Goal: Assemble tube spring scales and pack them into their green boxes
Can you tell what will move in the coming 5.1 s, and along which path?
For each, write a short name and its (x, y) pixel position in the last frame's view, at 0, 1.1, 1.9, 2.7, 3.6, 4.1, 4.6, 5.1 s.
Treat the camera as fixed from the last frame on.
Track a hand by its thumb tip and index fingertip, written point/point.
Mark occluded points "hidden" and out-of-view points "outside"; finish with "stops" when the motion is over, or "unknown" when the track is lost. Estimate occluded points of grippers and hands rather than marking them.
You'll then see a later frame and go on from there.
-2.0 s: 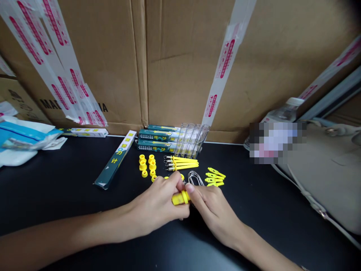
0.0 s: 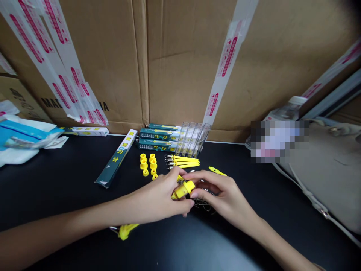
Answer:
clear and yellow tube spring scale: (175, 195) (162, 201) (147, 187) (149, 198) (144, 210) (147, 211) (153, 209) (159, 203)
metal wire handle loop: hidden (198, 183) (198, 183) (197, 184) (197, 181) (189, 185) (184, 195) (187, 190)
left hand: (193, 203)/(191, 186) (193, 178)/(196, 173) (171, 155)/(175, 156) (172, 170)/(170, 175) (170, 179)/(168, 187) (172, 188)/(169, 189) (179, 197)/(166, 196) (180, 198)/(168, 196)
right hand: (189, 193)/(183, 177) (211, 168)/(201, 165) (211, 183)/(208, 186) (197, 179)/(192, 174) (201, 173)/(195, 159) (190, 190)/(181, 173) (185, 187)/(183, 192) (188, 184)/(179, 182)

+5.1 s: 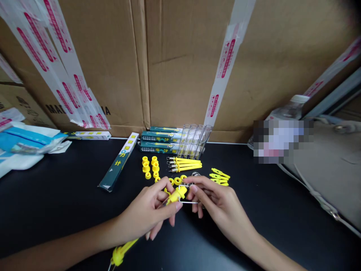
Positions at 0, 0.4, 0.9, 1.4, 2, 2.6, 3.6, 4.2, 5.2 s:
clear and yellow tube spring scale: (162, 207) (162, 207) (163, 202) (162, 201) (161, 201) (161, 202) (160, 213) (161, 216) (164, 207)
metal wire handle loop: (191, 193) (191, 195) (191, 198) (190, 199) (189, 203) (186, 204) (190, 213) (192, 215) (191, 206)
left hand: (183, 201)/(171, 199) (183, 201)/(172, 201) (185, 206)/(176, 201) (185, 214)/(175, 198) (182, 207)/(170, 199) (181, 203)/(170, 202) (181, 221)/(175, 212) (191, 222)/(175, 221) (182, 214)/(172, 206)
right hand: (191, 186)/(182, 185) (195, 189)/(182, 185) (197, 195)/(185, 189) (197, 195)/(184, 188) (196, 203)/(183, 189) (190, 207)/(179, 195) (202, 207)/(189, 210) (202, 203)/(191, 213) (193, 193)/(179, 193)

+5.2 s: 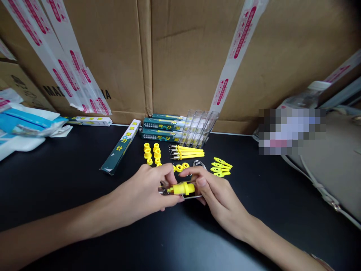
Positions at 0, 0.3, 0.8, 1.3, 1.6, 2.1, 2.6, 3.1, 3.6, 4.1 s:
clear and yellow tube spring scale: (165, 190) (165, 186) (172, 184) (175, 178) (177, 179) (180, 172) (184, 172) (184, 169) (182, 174) (187, 176)
metal wire handle loop: (193, 190) (190, 189) (196, 190) (210, 184) (209, 181) (208, 169) (218, 161) (225, 152) (215, 161) (204, 166)
left hand: (183, 197)/(173, 190) (178, 193)/(170, 186) (172, 198)/(172, 180) (158, 183)/(153, 181) (158, 187)/(154, 186) (159, 179)/(150, 191) (161, 187)/(162, 180) (160, 183)/(163, 172) (162, 194)/(163, 185) (165, 197)/(164, 185)
right hand: (195, 178)/(180, 177) (181, 199)/(175, 181) (189, 191)/(185, 178) (205, 180)/(202, 172) (210, 176)/(200, 168) (210, 168)/(202, 162) (224, 156)/(208, 156) (217, 153)/(201, 150) (214, 158)/(200, 148) (204, 167)/(212, 138)

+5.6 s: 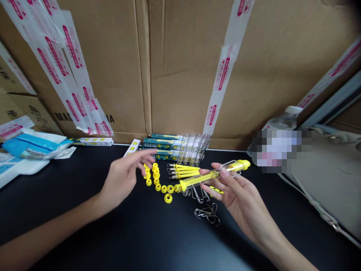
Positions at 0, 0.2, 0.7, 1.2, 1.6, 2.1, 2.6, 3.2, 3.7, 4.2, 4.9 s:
clear and yellow tube spring scale: (212, 175) (212, 176) (213, 173) (210, 177) (215, 197) (203, 218) (204, 220) (209, 217) (210, 217) (220, 202) (219, 192)
metal wire handle loop: (228, 169) (229, 169) (230, 168) (226, 169) (222, 174) (202, 202) (204, 203) (211, 203) (210, 205) (223, 189) (224, 179)
green and white scale box: (167, 136) (167, 136) (166, 136) (143, 118) (153, 161) (158, 175) (165, 184) (163, 180) (162, 181) (162, 165) (184, 206)
left hand: (141, 157)/(156, 151) (161, 144)/(166, 130) (157, 141)/(158, 136) (136, 132)/(133, 128) (155, 160)/(157, 164) (156, 176)/(165, 171) (160, 184)/(172, 179) (166, 180)/(169, 179) (167, 189)/(166, 177) (164, 205)/(159, 179) (173, 239)/(176, 201)
right hand: (222, 168)/(212, 164) (220, 169)/(210, 164) (220, 169)/(211, 164) (219, 168)/(210, 161) (216, 172)/(215, 181) (173, 235)/(186, 208) (173, 230)/(194, 211) (176, 229)/(200, 209) (175, 239)/(202, 213) (193, 205)/(209, 195) (184, 194)/(198, 178)

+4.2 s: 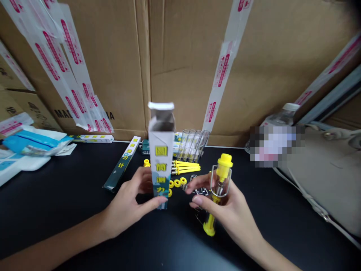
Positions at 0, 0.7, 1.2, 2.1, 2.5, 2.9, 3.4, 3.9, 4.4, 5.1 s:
clear and yellow tube spring scale: (218, 194) (217, 184) (211, 182) (234, 141) (237, 114) hidden (334, 27) (235, 77) (190, 119) (185, 120)
metal wire handle loop: (221, 182) (221, 172) (215, 169) (230, 100) (254, 87) hidden hidden (267, 50) (213, 101) (190, 114)
green and white scale box: (162, 160) (183, 196) (176, 186) (175, 168) (157, 180) (175, 180) (173, 179) (156, 182) (140, 173) (142, 170)
left hand: (164, 198)/(160, 174) (173, 229)/(176, 194) (181, 170)/(185, 140) (184, 166)/(161, 142) (186, 163)/(162, 136) (198, 161)/(191, 125) (194, 151)/(181, 127) (187, 152)/(181, 130) (173, 142)/(171, 128) (175, 136)/(172, 124)
right hand: (192, 197)/(207, 188) (184, 186)/(197, 172) (174, 183)/(187, 162) (193, 125)/(212, 121) (215, 119)/(218, 109) unknown

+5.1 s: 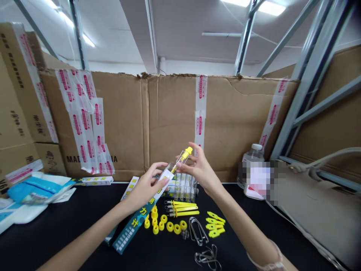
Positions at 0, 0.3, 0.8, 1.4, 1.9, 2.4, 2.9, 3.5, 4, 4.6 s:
clear and yellow tube spring scale: (178, 165) (177, 162) (176, 162) (176, 163) (173, 165) (172, 165) (178, 176) hidden hidden hidden
metal wire handle loop: (180, 160) (178, 162) (175, 162) (175, 164) (171, 167) hidden hidden hidden hidden hidden
green and white scale box: (143, 212) (143, 210) (143, 210) (141, 210) (144, 209) (145, 208) (149, 211) (151, 209) (153, 211) (157, 213)
left hand: (170, 178)/(168, 167) (172, 182)/(169, 164) (172, 183)/(168, 164) (172, 185)/(169, 168) (173, 185)/(166, 168) (173, 183)/(168, 161) (180, 190)/(176, 173) (181, 191)/(177, 180) (184, 197)/(178, 175) (186, 198)/(182, 181)
right hand: (175, 162)/(182, 148) (172, 167)/(181, 152) (171, 169)/(179, 152) (170, 171)/(177, 152) (171, 170)/(175, 159) (171, 168)/(171, 159) (182, 176)/(177, 172) (181, 189)/(182, 186) (185, 191)/(188, 180) (188, 195)/(186, 184)

